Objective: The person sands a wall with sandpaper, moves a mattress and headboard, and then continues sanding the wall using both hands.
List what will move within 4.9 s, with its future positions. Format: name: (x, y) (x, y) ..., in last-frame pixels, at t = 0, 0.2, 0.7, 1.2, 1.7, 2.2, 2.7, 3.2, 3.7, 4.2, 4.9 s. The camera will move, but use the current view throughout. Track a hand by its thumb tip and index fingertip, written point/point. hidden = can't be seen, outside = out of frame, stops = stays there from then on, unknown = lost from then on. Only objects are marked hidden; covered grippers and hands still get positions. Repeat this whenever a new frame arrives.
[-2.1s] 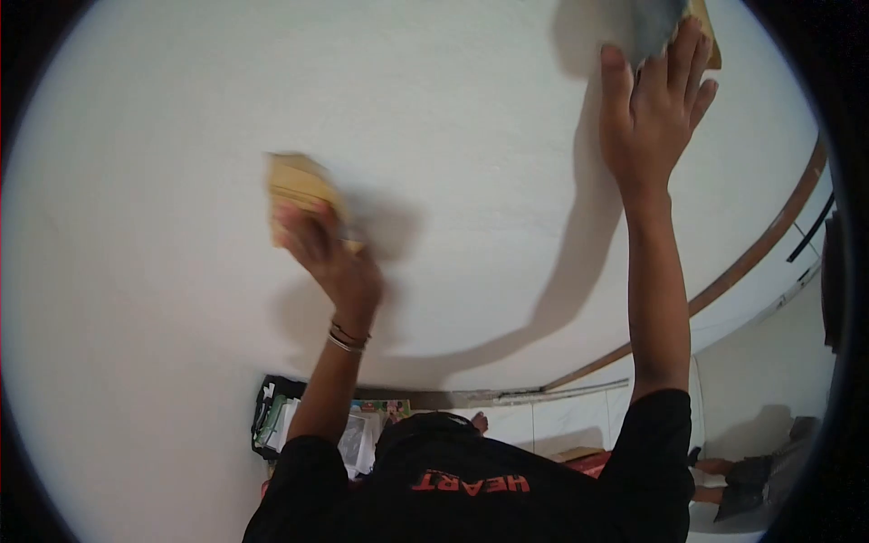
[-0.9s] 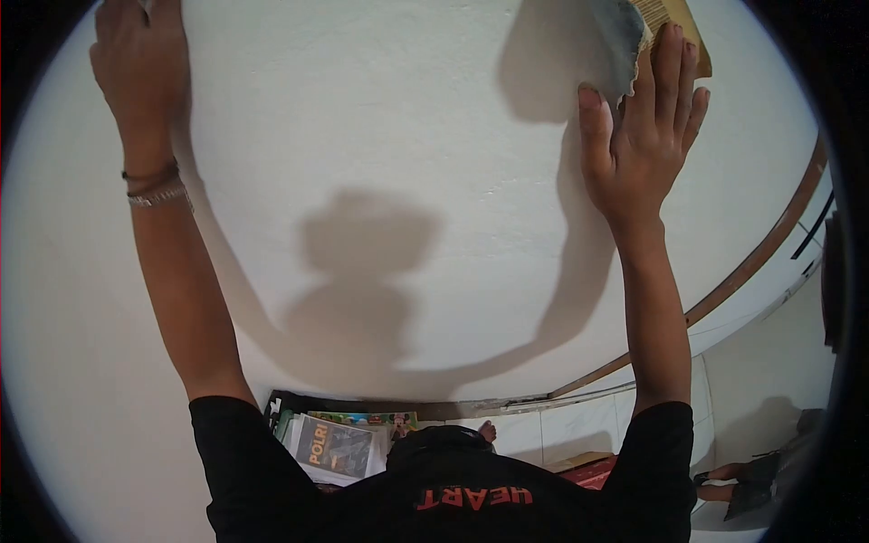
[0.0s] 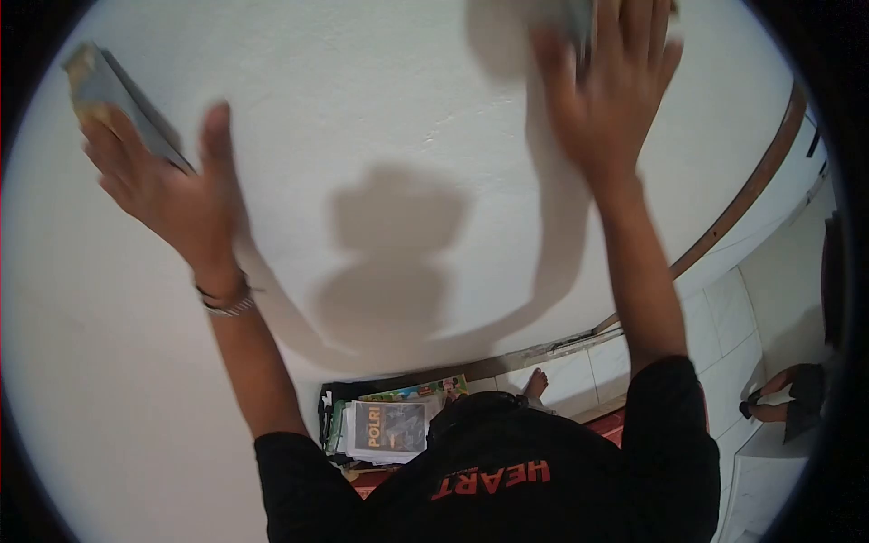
small torn gray-and-yellow sandpaper piece: (117, 103) (216, 265) (293, 301) (234, 277) (269, 270) (270, 273) (282, 271) (272, 276) (276, 278) (246, 281) (272, 217)
large gray-and-yellow sandpaper sheet: (591, 23) (628, 173) (588, 210) (584, 173) (578, 155) (443, 233) (510, 215) (536, 166) (445, 236) (430, 203) (503, 125)
left hand: (243, 121)/(114, 111) (275, 243)/(196, 256) (317, 284)/(262, 290) (266, 261)/(233, 255) (297, 261)/(246, 267) (300, 265)/(249, 273) (315, 266)/(260, 269) (301, 263)/(249, 273) (308, 270)/(264, 271) (270, 269)/(233, 272) (312, 228)/(247, 236)
right hand: (541, 44)/outside (583, 190)/(636, 161) (575, 220)/(606, 183) (546, 197)/(583, 165) (505, 199)/(555, 158) (447, 258)/(477, 201) (484, 247)/(495, 195) (457, 231)/(490, 173) (464, 257)/(472, 205) (452, 218)/(440, 175) (503, 186)/(512, 144)

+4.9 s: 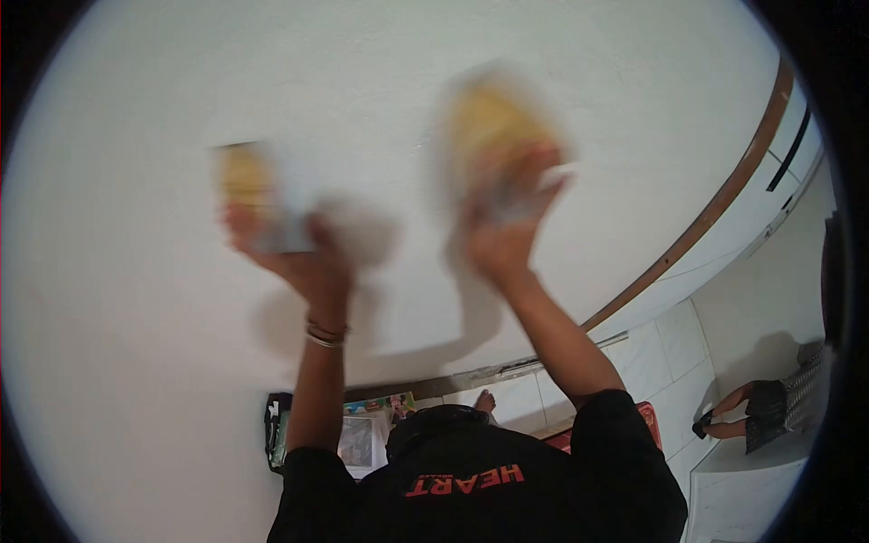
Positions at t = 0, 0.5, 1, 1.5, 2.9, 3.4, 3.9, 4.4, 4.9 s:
small torn gray-and-yellow sandpaper piece: (265, 197) (294, 228) (296, 227) (285, 251) (201, 234) (172, 222) (264, 252) (198, 236) (203, 235)
large gray-and-yellow sandpaper sheet: (502, 143) (466, 225) (471, 222) (587, 165) (534, 128) (523, 85) (501, 100) (558, 99) (610, 142)
left hand: (304, 215)/(236, 213) (323, 238)/(262, 236) (326, 244)/(279, 229) (329, 257)/(268, 251) (240, 235)/(188, 240) (224, 232)/(182, 236) (305, 263)/(254, 253) (250, 237)/(196, 242) (251, 224)/(205, 230)
right hand: (494, 198)/(508, 161) (486, 239)/(506, 202) (486, 249)/(508, 207) (550, 211)/(585, 184) (496, 207)/(530, 164) (480, 176)/(528, 124) (457, 190)/(506, 135) (487, 185)/(538, 138) (556, 181)/(595, 152)

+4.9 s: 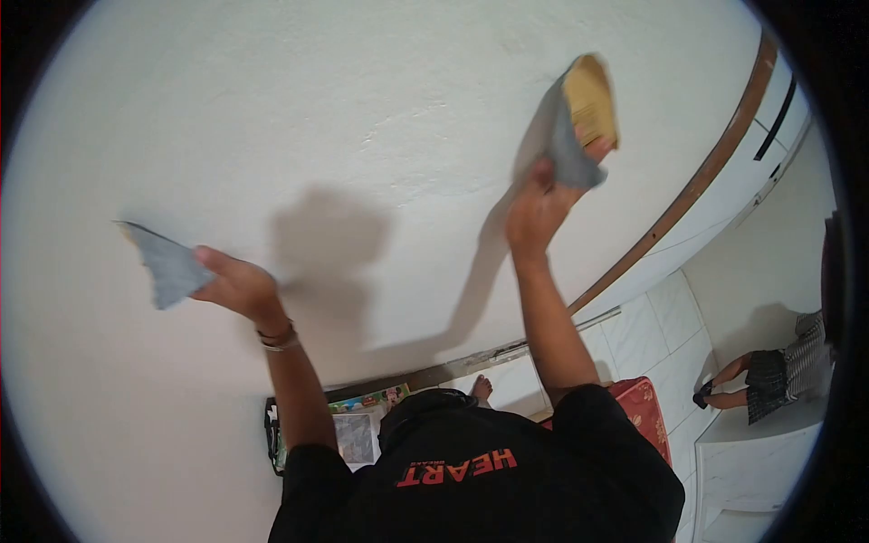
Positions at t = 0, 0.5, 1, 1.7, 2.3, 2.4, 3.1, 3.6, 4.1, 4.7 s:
small torn gray-and-yellow sandpaper piece: (167, 265) (250, 279) (233, 250) (201, 277) (226, 246) (229, 262) (168, 266) (161, 273) (232, 258) (331, 438)
large gray-and-yellow sandpaper sheet: (582, 122) (581, 170) (534, 163) (560, 144) (405, 194) (390, 257) (414, 131) (531, 124) (553, 146) (568, 404)
left hand: (209, 249)/(170, 258) (290, 270)/(236, 274) (275, 252)/(224, 250) (235, 265)/(185, 268) (254, 256)/(202, 259) (254, 262)/(205, 256) (193, 259)/(153, 266) (210, 259)/(173, 261) (301, 257)/(247, 249) (328, 432)/(329, 431)
right hand: (525, 168)/(566, 134) (525, 198)/(570, 169) (486, 210)/(518, 172) (477, 197)/(523, 155) (406, 239)/(419, 188) (407, 266)/(404, 226) (413, 206)/(413, 145) (472, 188)/(501, 140) (490, 200)/(511, 163) (569, 395)/(559, 401)

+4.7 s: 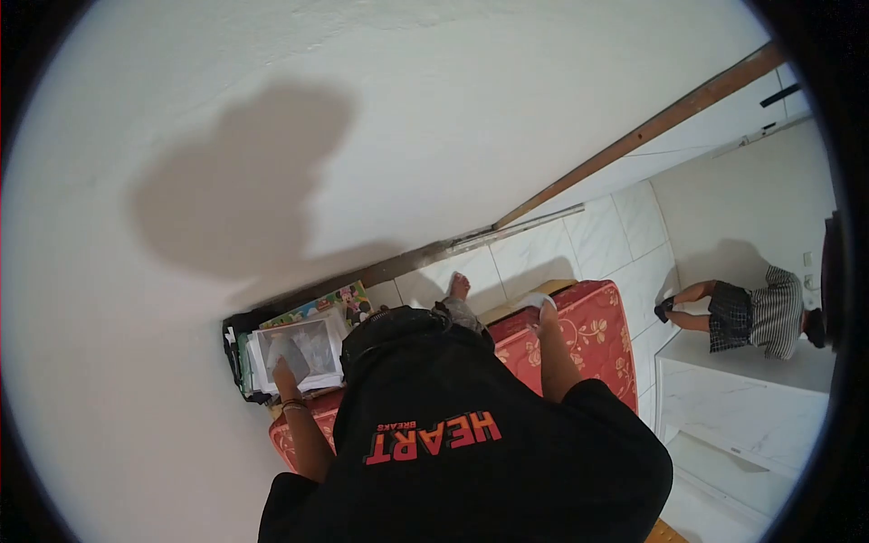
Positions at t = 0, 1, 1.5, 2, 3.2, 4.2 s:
small torn gray-and-yellow sandpaper piece: (287, 358) (450, 188) (402, 202) (354, 240) (318, 276) (297, 274)
large gray-and-yellow sandpaper sheet: (538, 304) (526, 166) (520, 157) (566, 117) (440, 182) (439, 157)
left hand: (282, 352)/(284, 350) (449, 189)/(428, 200) (386, 197)/(386, 215) (342, 239)/(349, 253) (293, 288)/(304, 276) (265, 286)/(279, 274)
right hand: (539, 293)/(528, 299) (536, 156)/(529, 165) (525, 148)/(516, 139) (556, 114)/(534, 112) (431, 183)/(436, 176) (425, 154)/(422, 151)

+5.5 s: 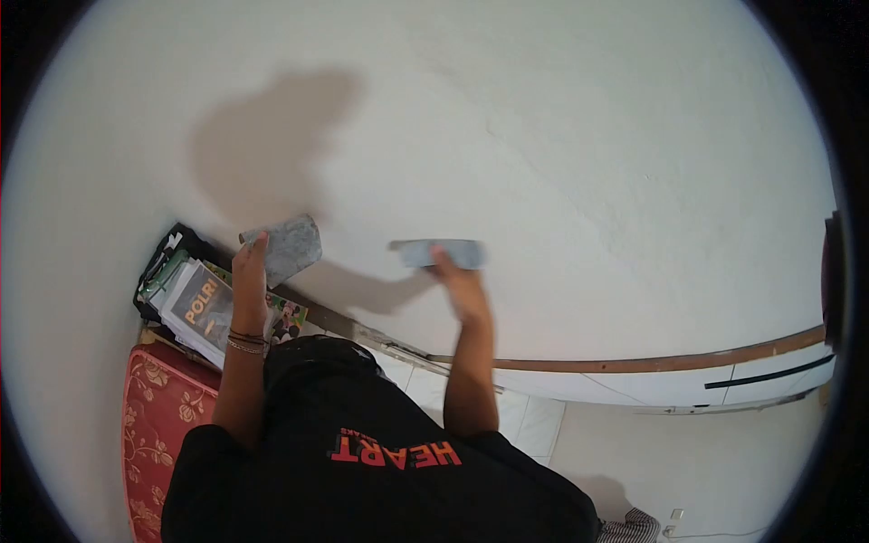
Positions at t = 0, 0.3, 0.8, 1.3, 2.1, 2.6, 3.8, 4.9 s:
small torn gray-and-yellow sandpaper piece: (284, 248) (281, 255) (300, 248) (326, 259) (438, 326) (452, 321) (463, 328) (452, 314)
large gray-and-yellow sandpaper sheet: (439, 254) (419, 220) (422, 247) (439, 277) (472, 328) (483, 309) (588, 309) (542, 314)
left hand: (260, 235)/(272, 240) (258, 240)/(271, 243) (278, 235)/(289, 239) (307, 249)/(316, 250) (431, 327)/(427, 325) (451, 325)/(443, 322) (453, 327)/(449, 309) (438, 330)/(435, 306)
right hand: (442, 240)/(440, 234) (426, 211)/(415, 214) (423, 240)/(420, 240) (434, 272)/(433, 273) (452, 333)/(439, 325) (475, 345)/(441, 350) (597, 315)/(578, 307) (550, 309)/(536, 309)

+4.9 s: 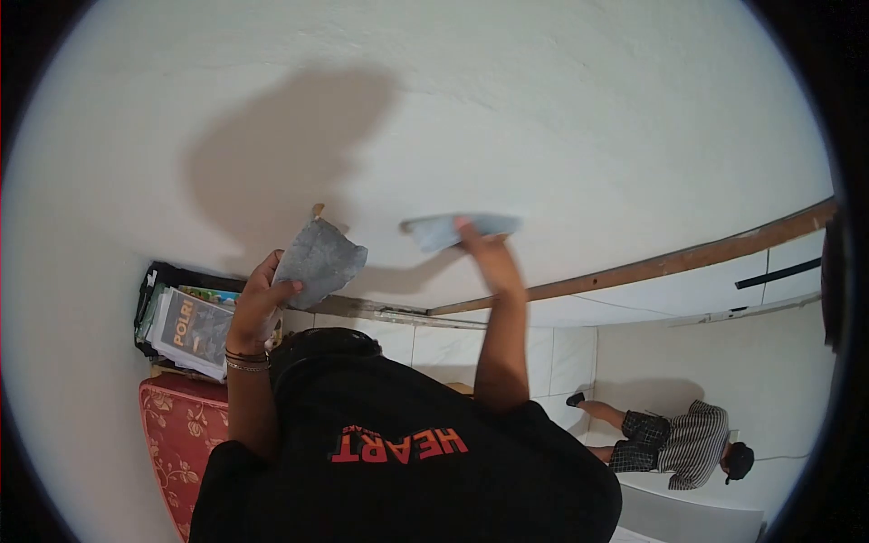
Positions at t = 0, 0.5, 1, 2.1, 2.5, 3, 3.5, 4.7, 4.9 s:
small torn gray-and-yellow sandpaper piece: (319, 261) (241, 246) (255, 252) (172, 130) (228, 163) (191, 127) (247, 108) (275, 180) (275, 181)
large gray-and-yellow sandpaper sheet: (459, 229) (434, 245) (459, 243) (500, 221) (523, 205) (505, 201) (478, 184) (574, 196) (441, 237)
left hand: (300, 283)/(301, 256) (218, 250)/(236, 236) (241, 251)/(250, 237) (223, 146)/(181, 129) (263, 181)/(231, 147) (246, 136)/(197, 111) (318, 135)/(270, 90) (318, 207)/(299, 164) (311, 200)/(283, 160)
right hand: (459, 220)/(456, 226) (443, 232)/(444, 238) (464, 227)/(468, 227) (504, 212)/(496, 212) (526, 197)/(508, 197) (508, 192)/(494, 195) (481, 166)/(467, 180) (558, 189)/(539, 197) (452, 226)/(451, 229)

